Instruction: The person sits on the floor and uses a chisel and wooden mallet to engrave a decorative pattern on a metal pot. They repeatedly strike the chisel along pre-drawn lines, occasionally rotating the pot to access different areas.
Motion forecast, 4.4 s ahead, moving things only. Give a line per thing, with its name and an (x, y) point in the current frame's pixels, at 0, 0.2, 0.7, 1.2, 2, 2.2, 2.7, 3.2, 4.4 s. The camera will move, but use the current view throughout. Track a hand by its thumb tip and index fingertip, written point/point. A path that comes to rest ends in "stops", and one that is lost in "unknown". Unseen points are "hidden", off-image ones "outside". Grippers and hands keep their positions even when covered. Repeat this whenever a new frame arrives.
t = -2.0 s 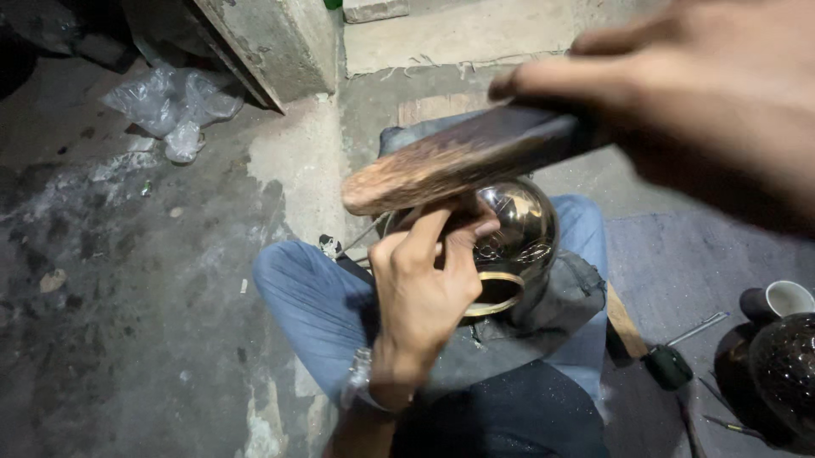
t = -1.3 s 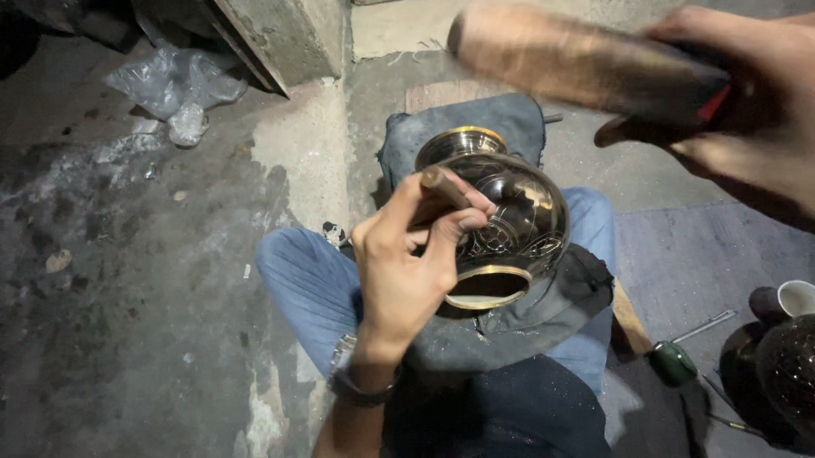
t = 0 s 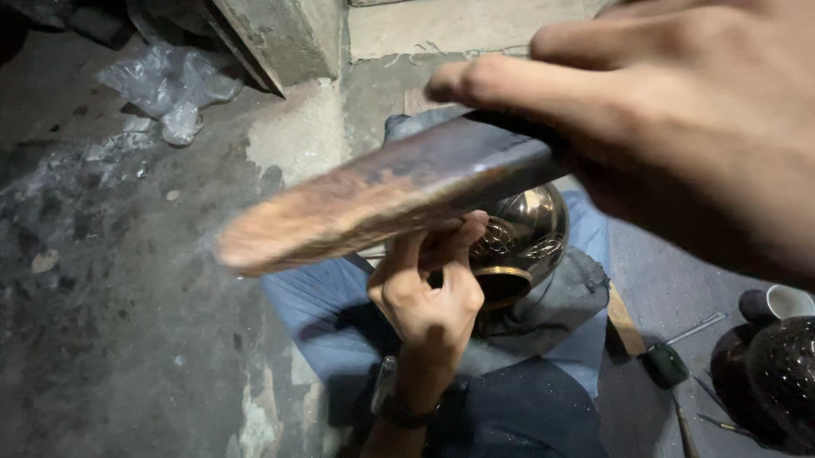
wooden mallet stick: (401, 193) (395, 150) (315, 156) (407, 155) (601, 280) (599, 271) stops
metal chisel with red tip: (448, 226) (440, 216) (451, 211) (463, 209) (340, 293) (332, 297) (370, 296) (385, 292) (348, 159)
black engraved metal pot with brass rim: (502, 234) (502, 234) (502, 234) (502, 234) (502, 234) (502, 234) (479, 219) (476, 216) (466, 145)
left hand: (463, 225)/(455, 210) (470, 218)/(466, 215) (467, 219)/(468, 213) (468, 218)/(475, 203) (346, 296)/(336, 279) (351, 297)/(335, 296) (451, 308)/(379, 266) (456, 303)/(398, 276) (419, 154)/(355, 128)
right hand: (533, 136)/(461, 94) (539, 102)/(471, 47) (528, 112)/(461, 89) (575, 133)/(503, 96) (590, 271)/(585, 268) (576, 268)/(573, 270) (575, 273)/(573, 274) (584, 267)/(575, 264) (574, 271)/(571, 274)

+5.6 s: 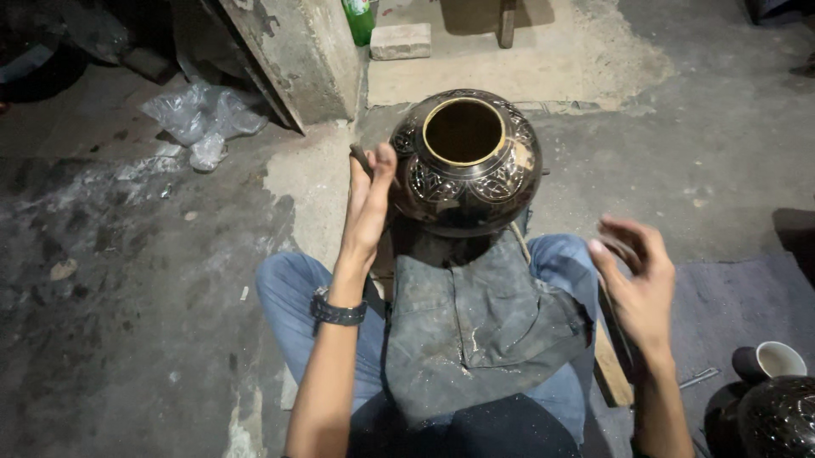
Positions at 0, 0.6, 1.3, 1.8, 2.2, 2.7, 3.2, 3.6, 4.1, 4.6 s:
metal chisel with red tip: (364, 163) (347, 220) (369, 297) (409, 330) (423, 330) (386, 295) (378, 251) (345, 255) (364, 299) (378, 318)
black engraved metal pot with brass rim: (463, 165) (465, 210) (470, 236) (470, 241) (476, 244) (464, 240) stops
thin rope loop: (520, 242) (520, 242) (520, 242) (520, 242) (398, 231) (421, 211) (449, 190) (447, 219) (474, 295) (448, 298)
left hand: (389, 155)/(383, 139) (374, 230)/(364, 212) (384, 286)/(380, 283) (438, 332)/(421, 321) (452, 330)/(430, 332) (413, 290)/(394, 269) (395, 250)/(389, 232) (357, 243)/(361, 235) (383, 288)/(383, 290) (396, 309)/(392, 296)
right hand: (591, 249)/(610, 220) (500, 277)/(581, 172) (641, 271)/(672, 229) (534, 262)/(539, 229) (562, 243)/(555, 229) (510, 156)/(496, 164) (519, 205)/(512, 191) (566, 229)/(559, 216) (567, 296)/(566, 278) (575, 263)/(574, 249)

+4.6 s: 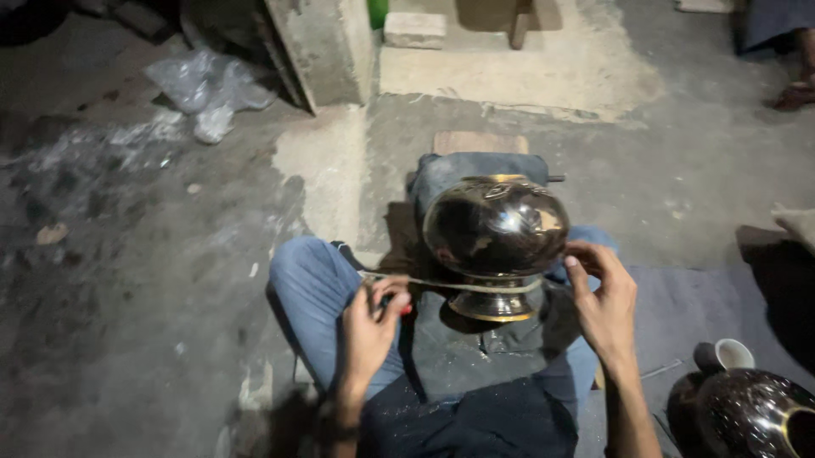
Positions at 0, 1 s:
metal chisel with red tip: (386, 302) (347, 236)
thin rope loop: (452, 286) (400, 258)
left hand: (403, 294)/(399, 281) (354, 244)/(349, 224)
right hand: (571, 262)/(571, 249) (599, 291)/(611, 279)

